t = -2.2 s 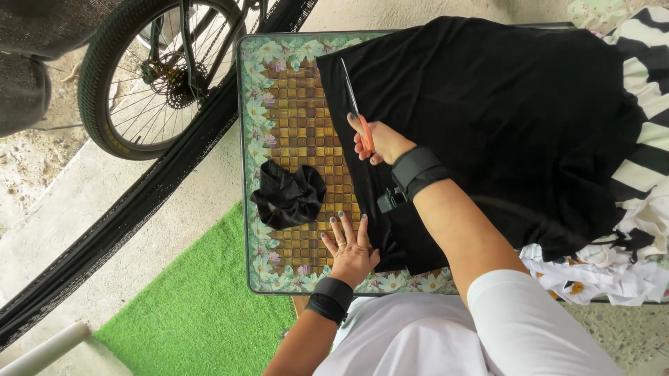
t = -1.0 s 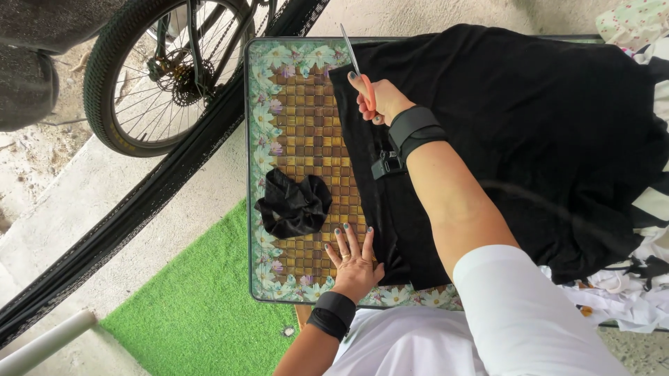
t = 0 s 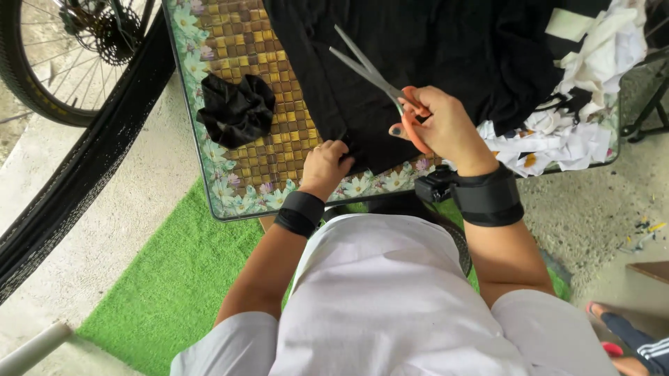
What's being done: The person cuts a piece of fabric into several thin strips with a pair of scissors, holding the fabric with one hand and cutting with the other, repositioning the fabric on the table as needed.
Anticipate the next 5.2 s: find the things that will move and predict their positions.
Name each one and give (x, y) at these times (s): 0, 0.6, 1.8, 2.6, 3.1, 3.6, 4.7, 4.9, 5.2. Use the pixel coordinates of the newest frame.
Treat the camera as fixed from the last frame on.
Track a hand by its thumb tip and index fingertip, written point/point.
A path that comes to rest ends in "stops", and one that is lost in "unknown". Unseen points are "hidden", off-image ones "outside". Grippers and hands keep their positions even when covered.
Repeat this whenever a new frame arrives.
orange-handled scissors: (396, 96) (407, 113) (373, 124) (369, 138) (369, 131) (374, 173) (365, 164) (373, 171) (374, 175)
black fabric strip: (310, 78) (295, 73) (295, 73) (315, 103) (324, 135) (304, 125) (303, 127) (306, 129) (308, 126)
left hand: (344, 160)/(341, 149) (300, 134)/(297, 123) (316, 152)/(319, 156) (337, 170)/(335, 165) (345, 181)/(340, 172) (294, 141)/(298, 140) (278, 133)/(282, 120) (291, 143)/(290, 110) (308, 140)/(302, 137)
right hand: (398, 115)/(405, 105) (406, 136)/(414, 133) (370, 166)/(370, 155) (367, 179)/(366, 153) (366, 179)/(366, 162) (387, 205)/(368, 185) (374, 188)/(376, 183) (387, 195)/(385, 190) (399, 202)/(387, 198)

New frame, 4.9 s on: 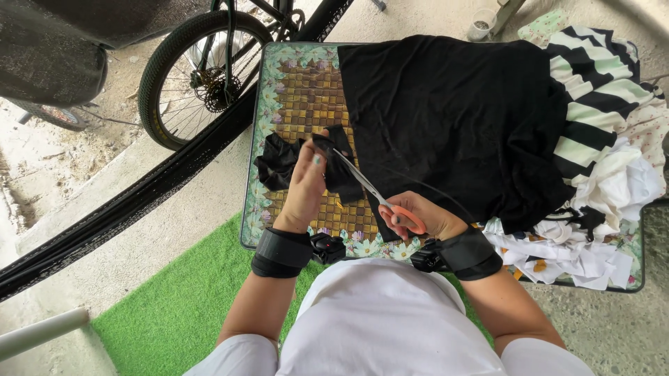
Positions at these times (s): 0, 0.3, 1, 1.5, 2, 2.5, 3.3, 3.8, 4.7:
orange-handled scissors: (382, 201) (381, 201) (384, 204) (387, 198) (379, 202) (375, 198) (374, 196) (378, 188) (596, 214)
left hand: (320, 154)/(326, 134) (334, 163)/(330, 160) (337, 168)/(330, 157) (336, 169)/(330, 156) (329, 165)/(322, 162) (340, 171)/(336, 169) (345, 172)/(343, 177) (351, 178)/(350, 182) (332, 200)/(320, 170)
right hand: (389, 220)/(390, 225) (396, 223)/(391, 230) (403, 227)/(396, 233) (402, 219)/(391, 226) (394, 226)/(386, 228) (389, 222)/(378, 222) (381, 222)/(378, 217) (379, 210)/(384, 211) (591, 211)/(584, 215)

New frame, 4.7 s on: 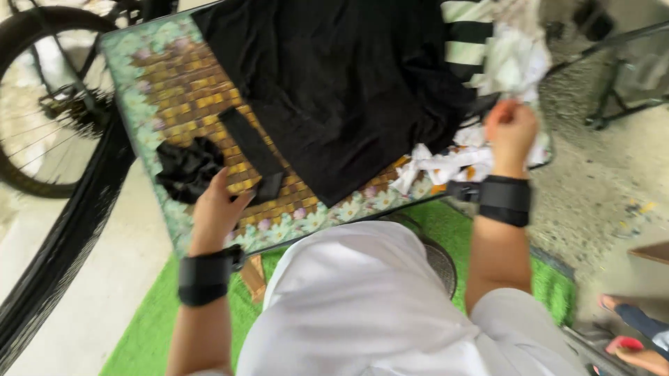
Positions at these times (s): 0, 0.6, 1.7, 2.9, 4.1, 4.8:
orange-handled scissors: (504, 111) (383, 148) (390, 222) (385, 211) (359, 206) (354, 205)
large black fabric: (340, 78) (340, 78) (335, 93) stops
black fabric strip: (256, 155) (226, 142) (193, 128) stops
left hand: (253, 192)/(226, 165) (209, 161)/(204, 162) (327, 197)/(334, 192) (325, 199)/(333, 194) stops
right hand: (498, 109)/(494, 115) (388, 160)/(397, 167) (390, 238)/(390, 241) (387, 223)/(388, 233) (359, 214)/(366, 226) (354, 214)/(358, 225)

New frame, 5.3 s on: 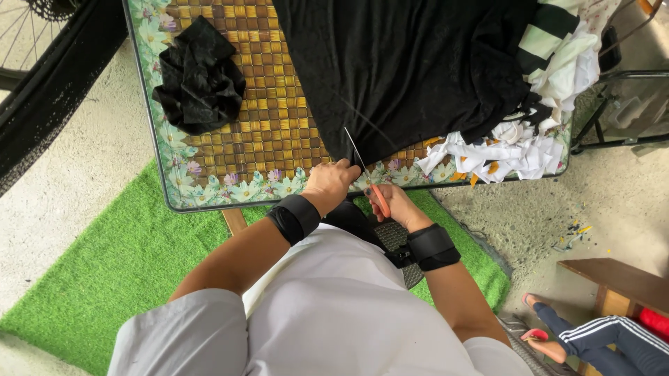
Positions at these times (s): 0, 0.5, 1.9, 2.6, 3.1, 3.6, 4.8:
orange-handled scissors: (369, 179) (366, 170) (349, 158) (338, 123) (330, 107) (328, 86) (318, 21)
large black fabric: (402, 63) (402, 59) (421, 33) stops
left hand: (343, 181)/(352, 176) (345, 178)/(352, 175) (340, 170)/(313, 112) (338, 171)/(313, 114) (336, 170)/(313, 114) (336, 173)/(314, 116) (343, 167)/(320, 110)
right hand: (367, 189)/(372, 204) (363, 180)/(371, 198) (345, 164)/(349, 180) (333, 128)/(340, 152) (326, 112)/(332, 139) (323, 96)/(329, 123) (312, 26)/(321, 60)

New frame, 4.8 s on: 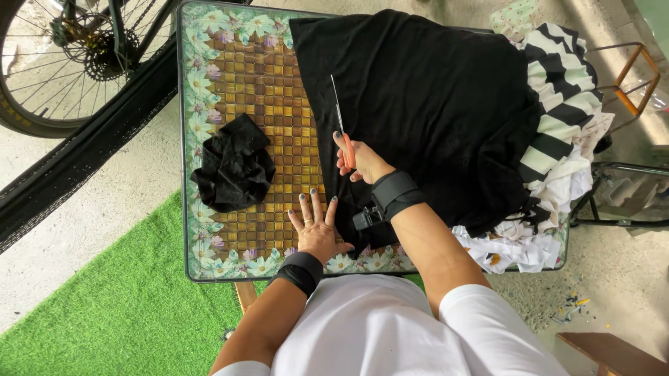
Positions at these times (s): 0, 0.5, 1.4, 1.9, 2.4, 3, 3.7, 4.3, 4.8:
orange-handled scissors: (342, 129) (340, 106) (336, 85) (332, 71) (323, 45) (316, 16) (376, 46) (452, 202) (447, 229)
black fabric strip: hidden hidden hidden hidden hidden (329, 101) (329, 101) (346, 156) (431, 234)
left hand: (351, 250)/(334, 197) (352, 248)/(335, 198) (353, 243)/(335, 194) (353, 244)/(335, 196) (354, 243)/(335, 195) (354, 239)/(334, 192) (350, 221)/(334, 172) (355, 215)/(347, 203) (397, 257)/(399, 250)
right hand: (337, 134)/(341, 158) (334, 109)/(339, 136) (331, 86)/(334, 116) (327, 72)/(331, 103) (318, 42)/(324, 77) (313, 16)/(319, 54) (376, 51)/(361, 82) (443, 218)/(435, 218) (424, 263)/(430, 248)

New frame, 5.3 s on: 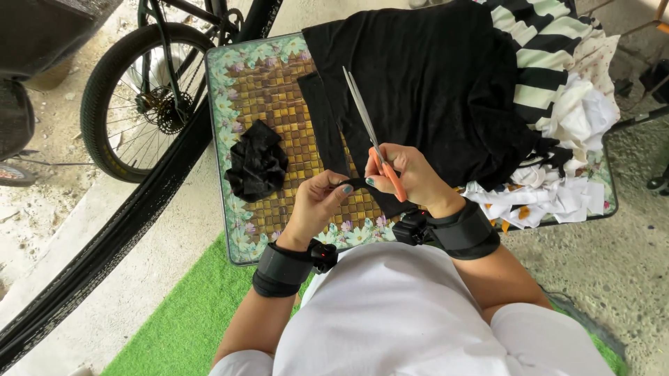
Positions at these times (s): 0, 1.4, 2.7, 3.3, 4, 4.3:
orange-handled scissors: (376, 146) (346, 194) (346, 195) stops
black fabric strip: (329, 141) (303, 156) (310, 163) stops
left hand: (349, 189)/(350, 186) (276, 155)/(294, 155) (284, 160)/(296, 141) (285, 163)/(294, 143) (293, 165)/(288, 152) (293, 165)/(295, 167)
right hand: (370, 184)/(371, 175) (356, 220)/(351, 213) (359, 221)/(359, 217) stops

